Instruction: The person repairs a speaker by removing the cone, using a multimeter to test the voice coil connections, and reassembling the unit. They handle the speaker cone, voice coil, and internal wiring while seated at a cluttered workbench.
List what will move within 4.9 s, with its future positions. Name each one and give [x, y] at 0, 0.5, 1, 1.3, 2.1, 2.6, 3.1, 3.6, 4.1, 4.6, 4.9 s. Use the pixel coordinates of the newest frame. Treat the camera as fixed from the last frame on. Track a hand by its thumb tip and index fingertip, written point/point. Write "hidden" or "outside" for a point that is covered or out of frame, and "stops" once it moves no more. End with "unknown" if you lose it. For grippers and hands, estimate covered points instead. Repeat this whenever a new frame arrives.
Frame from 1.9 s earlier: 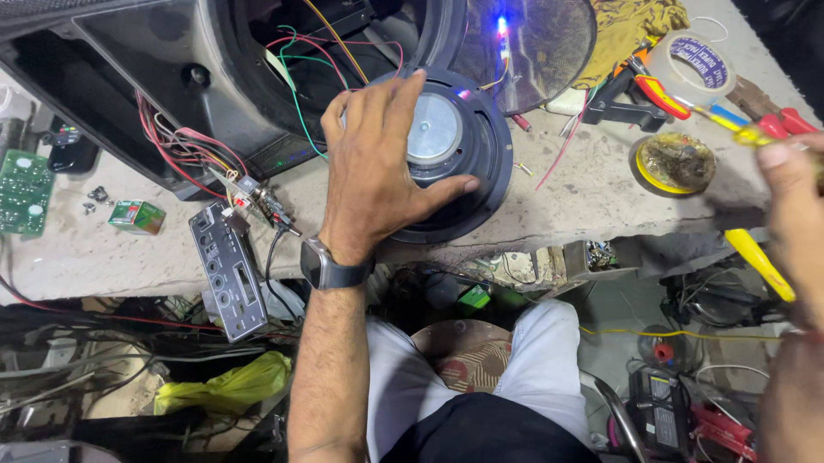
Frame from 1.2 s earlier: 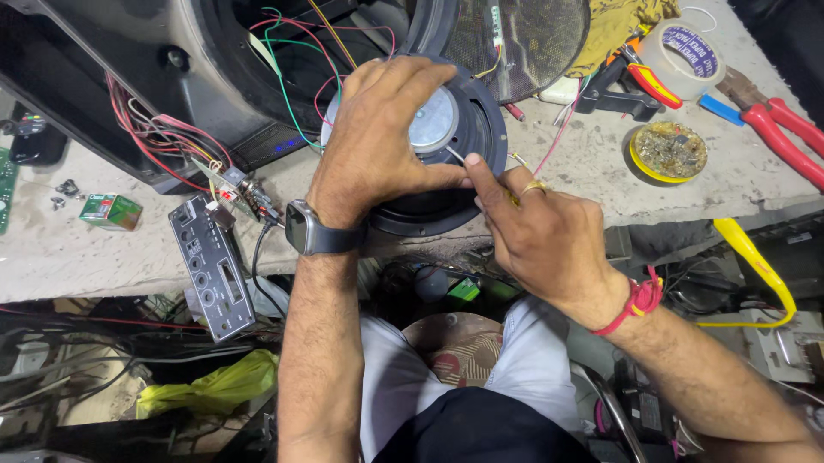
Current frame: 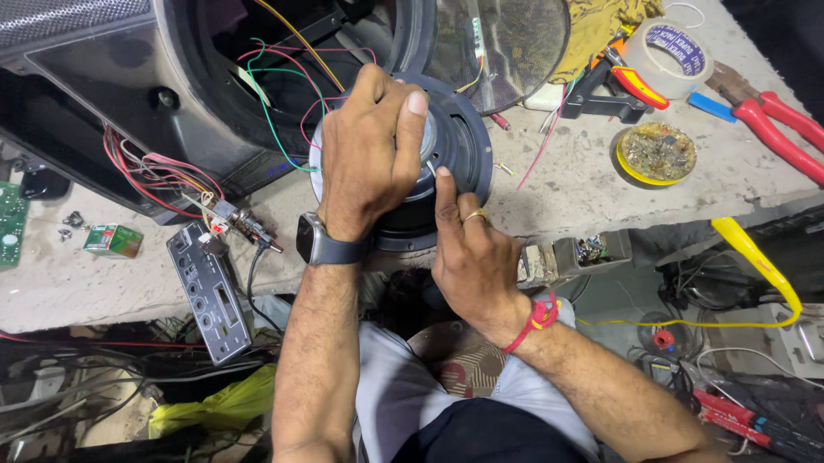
yellow-handled screwdriver: [433, 171] [441, 149] [464, 150] [540, 128] [551, 189] hidden hidden hidden hidden hidden hidden
round speaker magnet: [420, 135] [418, 132] [412, 132] [414, 136] [389, 153] [429, 116] [453, 77] [488, 101] [481, 99] [464, 105] [465, 108]
black speaker driver frame: [407, 167] [407, 166] [405, 169] [407, 173] [390, 200] [392, 194] [388, 183] stops
left hand: [417, 98]/[423, 99] [410, 95]/[419, 98] [398, 91]/[413, 97] [410, 93]/[413, 101] [337, 212]/[269, 159] [453, 219]/[323, 175] [441, 212]/[320, 169] [442, 212]/[327, 168] [442, 211]/[328, 166] [442, 211]/[335, 166] [438, 206]/[385, 157]
right hand: [451, 225]/[445, 170] [475, 201]/[454, 146] [479, 191]/[478, 146] [549, 156]/[553, 123] [370, 200]/[387, 110] [389, 110]/[415, 112] outside/[410, 80] [522, 7]/[432, 101] [520, 15]/[430, 80] [497, 126]/[446, 86] [491, 148]/[444, 89]

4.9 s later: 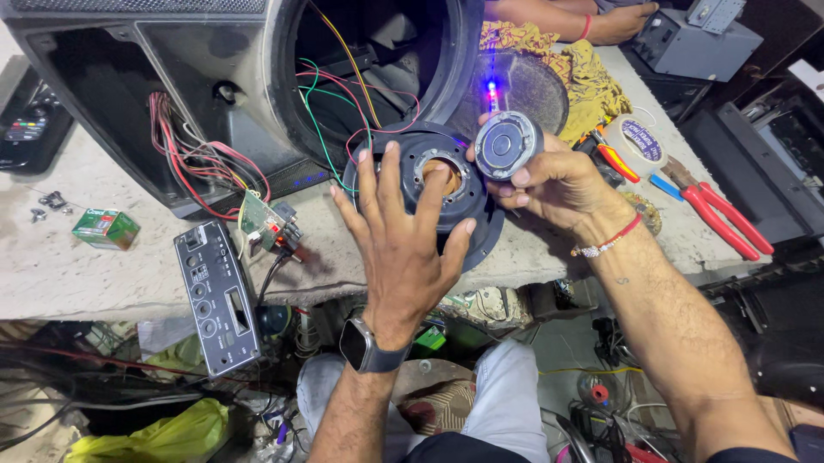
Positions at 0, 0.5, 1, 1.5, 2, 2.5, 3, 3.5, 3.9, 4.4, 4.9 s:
left hand: [471, 225]/[435, 173] [455, 174]/[454, 159] [442, 181]/[441, 174] [437, 178]/[430, 172] [447, 173]/[439, 159] [437, 180]/[433, 175] [435, 186]/[432, 182] [421, 186]/[422, 186] [414, 185]/[419, 185] [418, 183]/[425, 182] [424, 178]/[426, 175]
right hand: [525, 181]/[485, 127] [505, 179]/[479, 125] [506, 179]/[480, 124] [504, 179]/[479, 124] [499, 180]/[478, 125] [501, 192]/[476, 124] stops

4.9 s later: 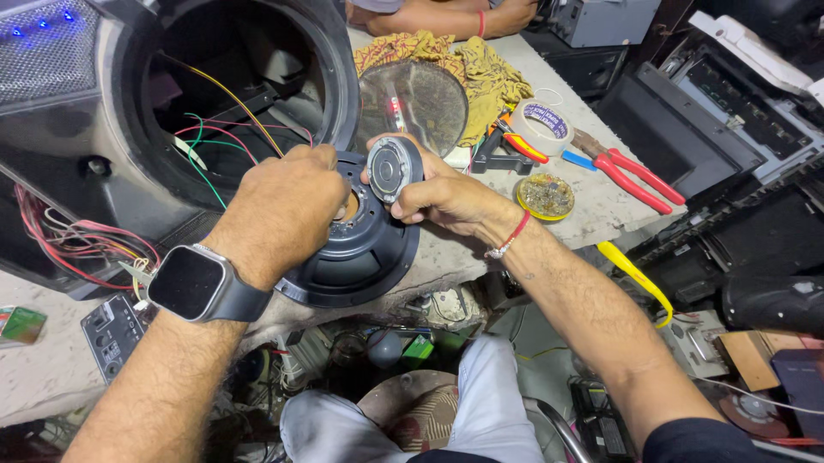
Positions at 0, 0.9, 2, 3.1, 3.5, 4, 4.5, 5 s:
black speaker driver frame: [346, 229] [353, 229] [350, 234] [349, 229] [349, 233] [352, 231] [320, 233] [335, 228]
left hand: [326, 210]/[329, 206] [337, 209]/[334, 206] [328, 214]/[334, 209] [341, 199]/[333, 182] [346, 203]/[338, 173] [353, 174]/[336, 150] [334, 256]/[289, 241] [359, 257]/[297, 236]
right hand: [403, 209]/[371, 148] [407, 216]/[376, 149] [407, 212]/[373, 149] [415, 212]/[379, 152] [415, 213]/[377, 150] [415, 211]/[374, 150] [406, 197]/[369, 144] [393, 191]/[370, 130]

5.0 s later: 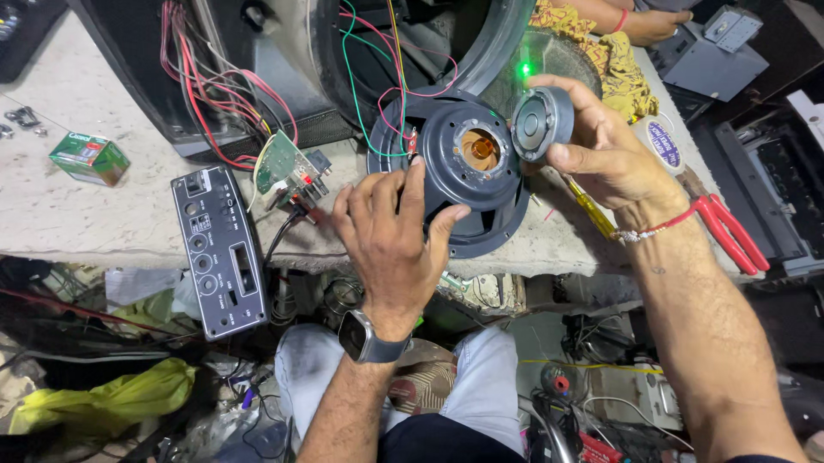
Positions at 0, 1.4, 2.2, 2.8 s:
round speaker magnet: [541, 123] [513, 121] [485, 141] [490, 143]
black speaker driver frame: [458, 170] [444, 170] stops
right hand: [553, 153]/[531, 81] [503, 145]/[505, 96] [481, 195]/[479, 104] [488, 197]/[481, 108]

